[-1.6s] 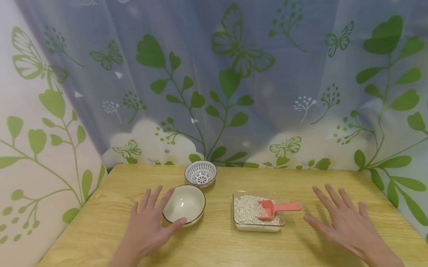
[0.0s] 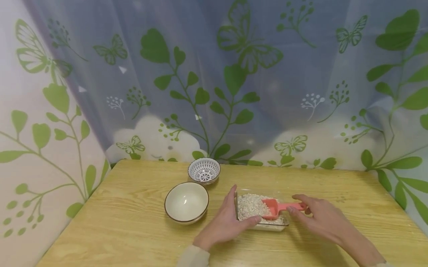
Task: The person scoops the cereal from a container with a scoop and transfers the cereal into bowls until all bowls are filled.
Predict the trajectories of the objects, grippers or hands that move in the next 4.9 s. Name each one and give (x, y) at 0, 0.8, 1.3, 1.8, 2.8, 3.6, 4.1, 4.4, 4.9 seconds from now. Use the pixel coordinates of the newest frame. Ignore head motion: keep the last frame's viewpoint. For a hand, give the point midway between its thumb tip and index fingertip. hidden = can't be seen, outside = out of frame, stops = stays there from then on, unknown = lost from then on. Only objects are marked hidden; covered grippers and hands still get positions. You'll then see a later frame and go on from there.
right hand: (286, 199) (285, 204) (281, 202) (286, 204) (288, 209) (290, 210) (294, 208) stops

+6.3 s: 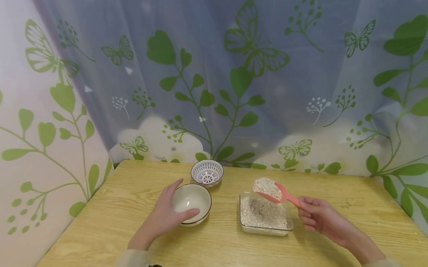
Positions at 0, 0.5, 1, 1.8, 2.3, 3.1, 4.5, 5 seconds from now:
pink plastic scoop: (280, 194) (273, 189) (260, 184) (238, 184) (222, 187) (208, 196) (208, 195) (212, 193)
left hand: (192, 189) (189, 197) stops
right hand: (295, 201) (289, 197) (277, 191) (254, 188) (239, 191) (224, 194) (223, 195) (229, 196)

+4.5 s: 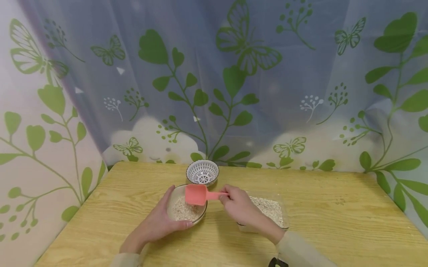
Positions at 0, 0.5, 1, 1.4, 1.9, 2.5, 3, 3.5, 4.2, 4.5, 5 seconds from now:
pink plastic scoop: (203, 195) (207, 193) (224, 193) (242, 190) (257, 190) (272, 192) (282, 196) (285, 198) (286, 198) (284, 199) (276, 201)
left hand: (184, 198) (185, 198) (192, 196) (198, 196) (206, 197) (219, 197) (236, 199) (252, 199) (249, 200) (247, 200) unknown
right hand: (218, 195) (225, 195) (243, 195) (260, 193) (275, 193) (289, 196) (298, 198) (300, 197) (291, 194) (287, 194) (283, 191)

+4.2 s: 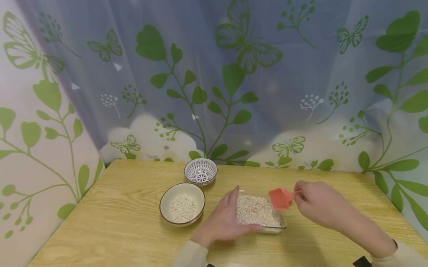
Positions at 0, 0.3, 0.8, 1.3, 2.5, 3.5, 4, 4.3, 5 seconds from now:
pink plastic scoop: (285, 198) (282, 199) (274, 201) (271, 203) (263, 208) (268, 207) (270, 205) (275, 204) (279, 201)
right hand: (289, 194) (285, 194) (281, 191) (279, 192) (271, 201) (278, 203) (286, 203) (290, 203) (293, 201)

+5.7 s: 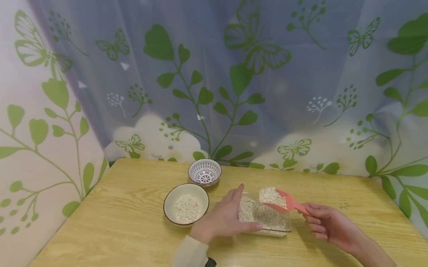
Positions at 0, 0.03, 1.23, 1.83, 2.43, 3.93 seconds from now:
pink plastic scoop: (286, 202) (286, 202) (282, 204) (277, 202) (267, 198) (223, 200)
cream bowl with dark rim: (186, 205) (186, 205) (186, 205) (188, 205) (207, 209) (207, 209)
left hand: (250, 199) (250, 198) (196, 190) (189, 198) (205, 203) (206, 202)
right hand: (301, 204) (301, 204) (294, 206) (291, 204) (282, 201) (235, 202)

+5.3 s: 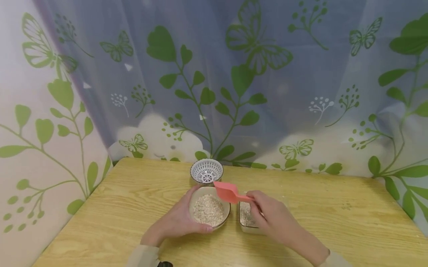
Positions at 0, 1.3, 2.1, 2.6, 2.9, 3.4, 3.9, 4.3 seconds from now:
pink plastic scoop: (233, 194) (280, 193) (294, 203) (299, 207) (300, 211) (301, 208) (303, 208) (302, 215)
glass container of oats: (263, 214) (263, 214) (274, 217) (278, 217) stops
left hand: (206, 201) (244, 207) (265, 206) (270, 210) (273, 207) (266, 205) stops
right hand: (246, 198) (293, 198) (306, 206) (312, 207) (312, 207) (311, 203) (307, 201) (313, 208)

